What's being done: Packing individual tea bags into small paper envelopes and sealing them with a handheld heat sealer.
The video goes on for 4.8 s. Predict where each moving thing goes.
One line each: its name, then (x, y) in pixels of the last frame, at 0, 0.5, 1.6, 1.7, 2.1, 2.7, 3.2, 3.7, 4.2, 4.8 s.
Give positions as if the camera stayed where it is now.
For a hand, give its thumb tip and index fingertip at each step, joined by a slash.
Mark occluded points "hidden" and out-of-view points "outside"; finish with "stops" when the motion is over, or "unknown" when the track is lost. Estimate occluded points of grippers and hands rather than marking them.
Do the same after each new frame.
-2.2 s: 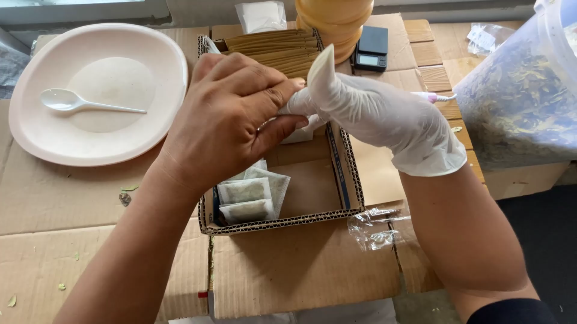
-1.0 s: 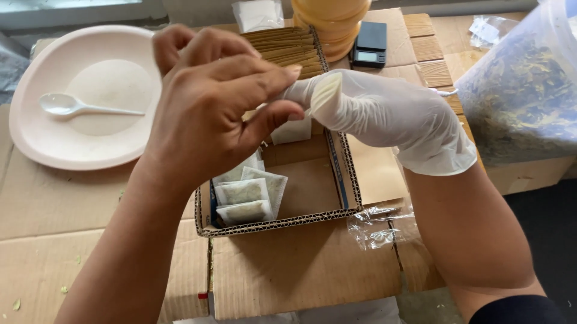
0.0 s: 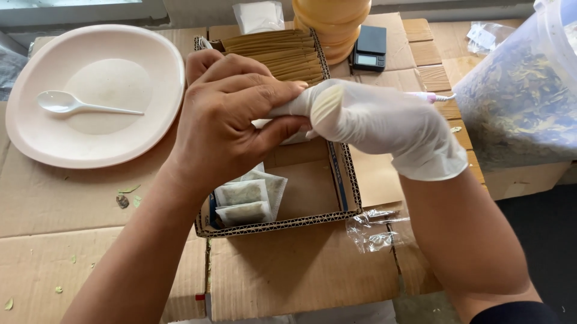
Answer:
left hand: (312, 117)/(302, 84) (303, 124)/(280, 44) (307, 124)/(266, 34) (297, 119)/(263, 38) (306, 112)/(239, 7) (290, 112)/(283, 97) (314, 112)/(287, 55) (308, 113)/(273, 71) (263, 83)/(222, 31) (290, 105)/(238, 27)
right hand: (315, 122)/(297, 138) (318, 67)/(245, 99) (325, 58)/(240, 65) (433, 30)/(264, 4) (410, 47)/outside (451, 35)/outside (440, 23)/outside (414, 35)/outside (394, 24)/(246, 27) (368, 47)/(226, 61)

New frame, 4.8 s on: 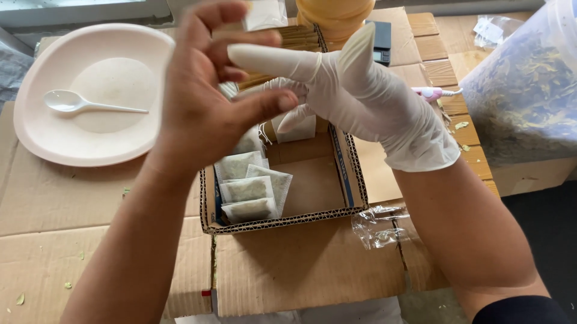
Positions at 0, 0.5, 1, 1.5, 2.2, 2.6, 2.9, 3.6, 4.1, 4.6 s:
left hand: (294, 99)/(241, 20) (308, 101)/(261, 13) (339, 127)/(334, 87) (324, 119)/(312, 84) (276, 84)/(245, 30) (312, 103)/(264, 16) (277, 101)/(208, 15) (294, 108)/(242, 20) (251, 123)/(228, 64) (263, 131)/(248, 77)
right hand: (376, 36)/(229, 55) (353, 50)/(244, 93) (260, 108)/(243, 86) (278, 92)/(248, 26) (339, 51)/(252, 44) (342, 65)/(241, 21) (370, 28)/(254, 33) (328, 66)/(258, 44) (304, 109)/(305, 97) (302, 112)/(299, 91)

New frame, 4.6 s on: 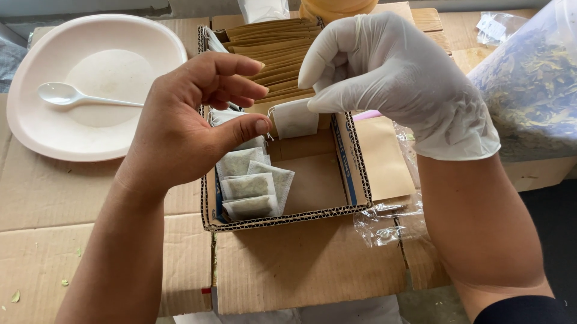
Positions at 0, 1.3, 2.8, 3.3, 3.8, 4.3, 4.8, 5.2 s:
pink handheld heat sealer: (367, 115) (367, 115) (429, 42) (337, 80) (318, 82) (325, 76) (325, 68) (312, 75)
white tea bag with string: (296, 120) (296, 120) (296, 120) (296, 120) (296, 120) (296, 120) (282, 115) (280, 105)
left hand: (271, 125)/(256, 70) (305, 125)/(300, 106) (297, 96)/(282, 63) (273, 126)/(259, 102) (270, 118)/(256, 108) (274, 122)/(256, 99) (266, 94)/(252, 99) (254, 97)/(234, 63)
right hand: (311, 106)/(308, 85) (364, 105)/(338, 100) (430, 75)/(434, 24) (342, 102)/(343, 79) (329, 103)/(315, 69) (338, 96)/(324, 63) (338, 89)/(324, 60) (325, 95)/(308, 63)

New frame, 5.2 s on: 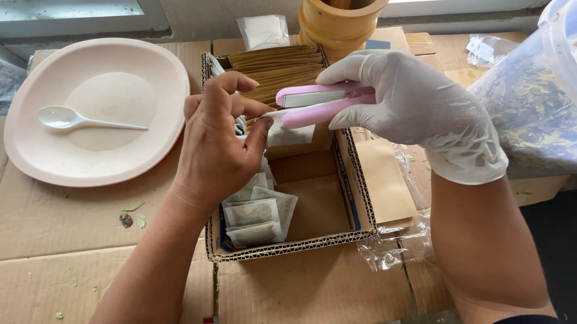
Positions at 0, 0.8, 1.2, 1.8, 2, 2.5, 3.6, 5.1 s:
pink handheld heat sealer: (326, 103) (310, 107) (306, 114) (308, 111) (308, 112) (305, 115) (303, 114) (292, 110)
left hand: (266, 122)/(248, 91) (269, 125)/(240, 106) (265, 130)/(240, 102) (267, 129)/(239, 103) (268, 128)/(239, 104) (266, 130)/(241, 107) (281, 133)/(269, 119) (267, 120)/(265, 115)
right hand: (336, 120)/(318, 89) (311, 126)/(305, 100) (310, 135)/(300, 99) (308, 131)/(306, 106) (308, 131)/(307, 108) (307, 134)/(302, 104) (306, 127)/(302, 111) (296, 109)/(320, 113)

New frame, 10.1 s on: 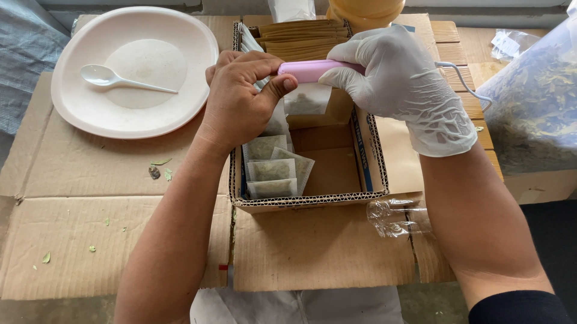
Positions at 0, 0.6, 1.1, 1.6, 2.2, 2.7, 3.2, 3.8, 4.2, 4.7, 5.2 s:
pink handheld heat sealer: (320, 70) (320, 71) (321, 70) (321, 70) (320, 71) (321, 71) (320, 71) (323, 76) (325, 76) (326, 76) (328, 80)
white tea bag with string: (307, 98) (307, 98) (307, 99) (307, 99) (306, 99) (307, 99) (307, 99) (308, 103) (310, 102) (310, 103) (316, 106)
left hand: (295, 78)/(295, 76) (296, 78)/(291, 82) (297, 78)/(293, 80) (297, 77)/(294, 79) (295, 79)/(293, 78) (295, 79)/(294, 78) (296, 79)/(294, 78) (300, 80)/(292, 88) (302, 81)/(297, 85) (303, 82)/(297, 86) (305, 101)/(287, 45)
right hand: (325, 73)/(356, 81) (324, 74)/(351, 81) (325, 72)/(356, 80) (325, 72)/(354, 81) (325, 73)/(354, 80) (325, 73)/(353, 79) (326, 73)/(353, 80) (331, 82)/(338, 88) (330, 84)/(336, 85) (329, 82)/(337, 86) (334, 87)/(352, 90)

